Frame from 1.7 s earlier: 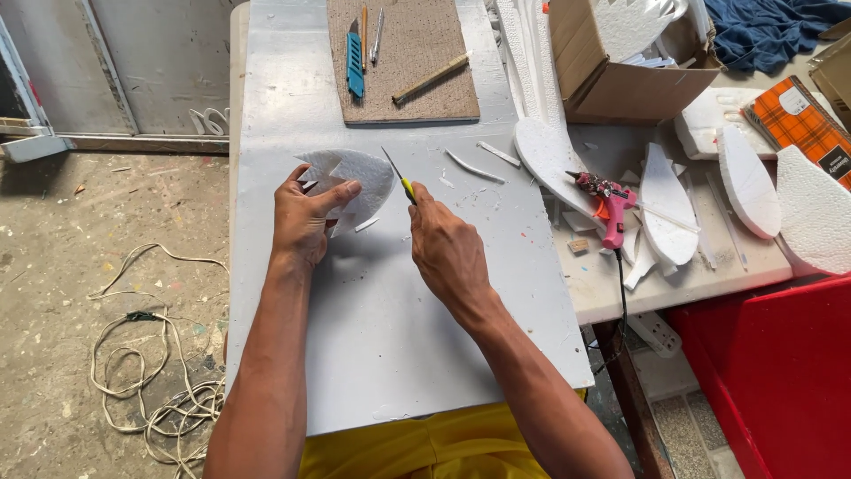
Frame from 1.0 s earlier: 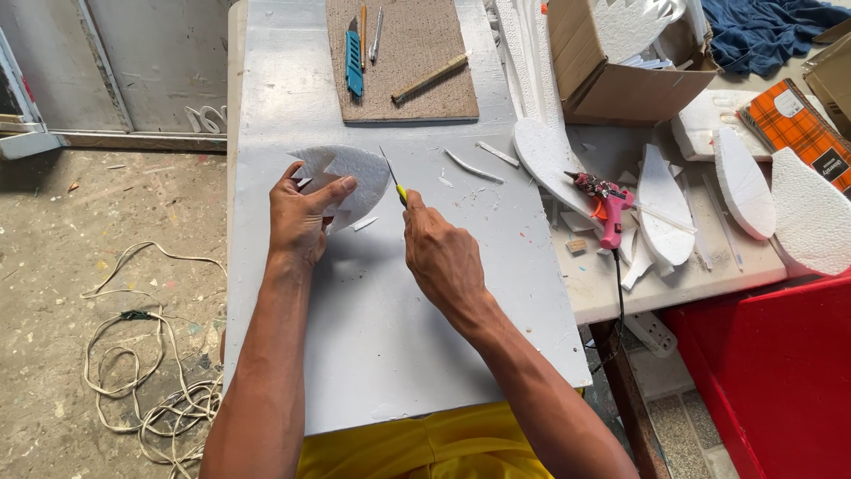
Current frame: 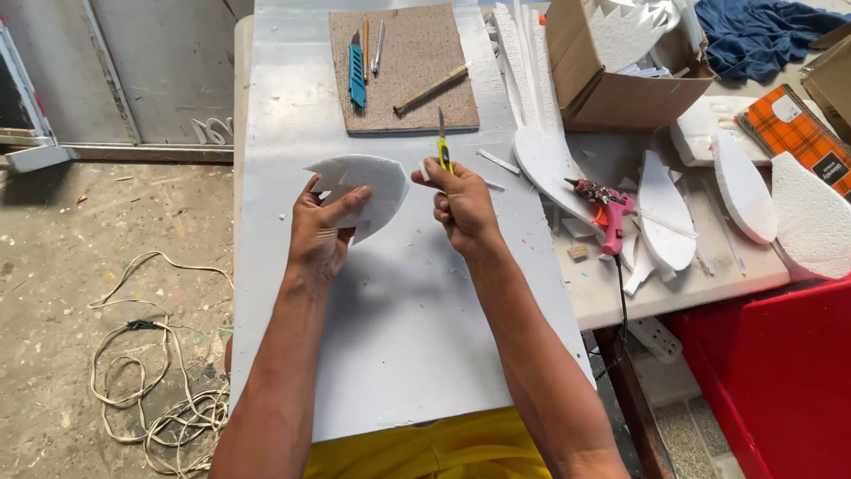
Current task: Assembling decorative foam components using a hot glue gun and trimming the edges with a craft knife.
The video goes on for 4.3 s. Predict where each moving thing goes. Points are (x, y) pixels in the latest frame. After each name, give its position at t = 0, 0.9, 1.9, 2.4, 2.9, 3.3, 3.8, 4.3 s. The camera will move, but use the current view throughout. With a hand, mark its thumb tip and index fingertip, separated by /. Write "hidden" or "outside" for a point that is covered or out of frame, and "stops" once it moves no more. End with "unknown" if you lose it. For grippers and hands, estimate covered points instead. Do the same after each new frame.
white jagged layered foam piece: (364, 192) (391, 204) (381, 179) (435, 150) (396, 155) (343, 151) stops
yellow craft knife: (444, 152) (438, 163) (439, 171) (486, 157) (446, 162) (423, 180) (397, 188) (393, 191)
short white foam sliver: (368, 232) (368, 232) (368, 232) (373, 232) (412, 234) (412, 234) hidden hidden
left hand: (366, 189)/(343, 174) (382, 194)/(373, 167) (363, 179)/(343, 167) (369, 197)/(346, 188) (403, 185)/(391, 176) (369, 168)/(350, 163) (367, 170)/(343, 163) (363, 169)/(340, 163)
right hand: (428, 160)/(426, 164) (419, 183)/(427, 176) (421, 181)/(425, 180) (457, 164)/(464, 168) (421, 171)/(432, 175) (421, 197)/(425, 183) (399, 210)/(402, 190) (397, 210)/(399, 201)

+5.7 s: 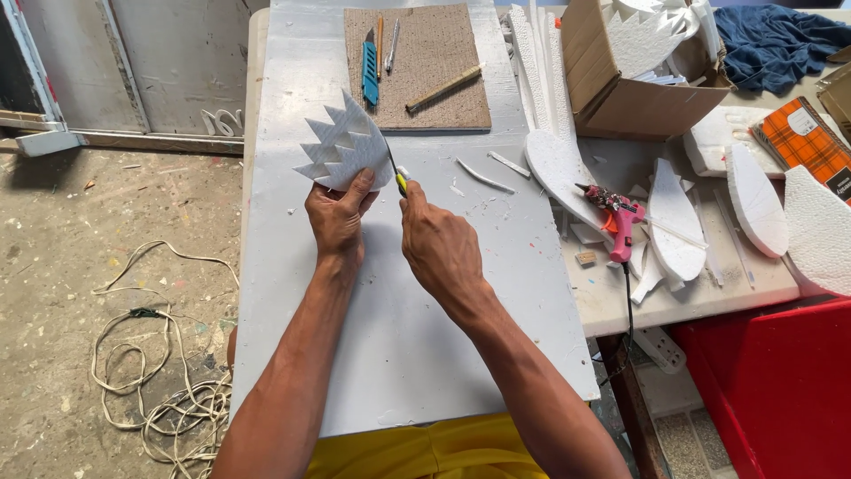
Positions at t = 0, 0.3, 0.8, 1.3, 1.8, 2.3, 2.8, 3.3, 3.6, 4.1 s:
yellow craft knife: (400, 181) (401, 182) (394, 187) (389, 208) (403, 180) stops
right hand: (408, 205)/(409, 192) (410, 204)/(410, 191) (401, 212)/(403, 203) (395, 231)/(397, 224) (408, 199)/(408, 184) (410, 206)/(410, 197) (408, 197)/(410, 189) (410, 209)/(410, 201) stops

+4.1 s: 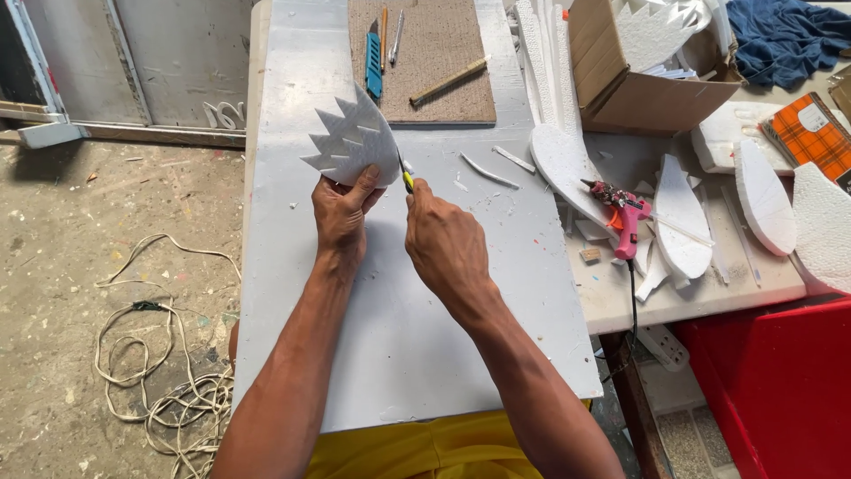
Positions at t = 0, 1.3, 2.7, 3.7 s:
white jagged layered foam piece: (356, 142) (375, 153) (418, 213) (420, 227)
yellow craft knife: (407, 178) (420, 198) (473, 193) (472, 201)
left hand: (379, 164)/(359, 152) (399, 172)/(377, 167) (423, 233)/(407, 212) (407, 199)/(402, 199)
right hand: (415, 200)/(416, 192) (425, 218)/(427, 213) (474, 210)/(468, 200) (438, 211)/(440, 210)

